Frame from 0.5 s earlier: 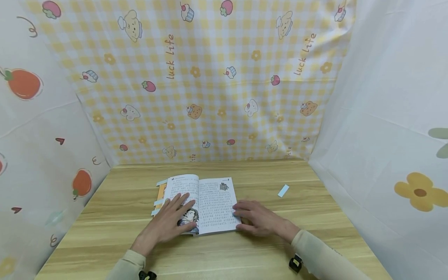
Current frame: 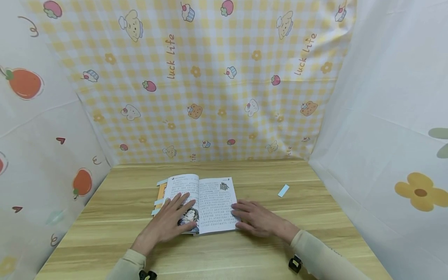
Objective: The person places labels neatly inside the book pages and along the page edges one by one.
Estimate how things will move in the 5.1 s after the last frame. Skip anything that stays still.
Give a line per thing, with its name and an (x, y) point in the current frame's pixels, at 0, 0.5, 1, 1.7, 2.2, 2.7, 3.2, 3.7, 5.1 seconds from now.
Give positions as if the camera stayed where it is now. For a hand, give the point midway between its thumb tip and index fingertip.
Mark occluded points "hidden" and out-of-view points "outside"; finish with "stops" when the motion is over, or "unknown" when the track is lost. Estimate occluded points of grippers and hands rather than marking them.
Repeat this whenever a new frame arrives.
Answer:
right hand: (231, 220) (231, 221) (231, 224) (232, 225) (233, 224) (235, 222) (237, 218) (238, 213) (244, 207)

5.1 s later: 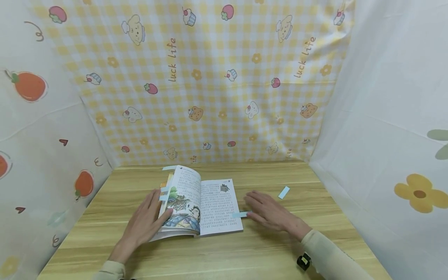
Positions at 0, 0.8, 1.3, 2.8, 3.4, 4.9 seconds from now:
illustrated paperback book: (200, 206) (199, 205) (199, 206) (213, 204) (218, 204) (218, 205)
left hand: (161, 200) (155, 202) (156, 201) (189, 195) (210, 209) unknown
right hand: (244, 208) (247, 205) (248, 205) (252, 203) (253, 201) unknown

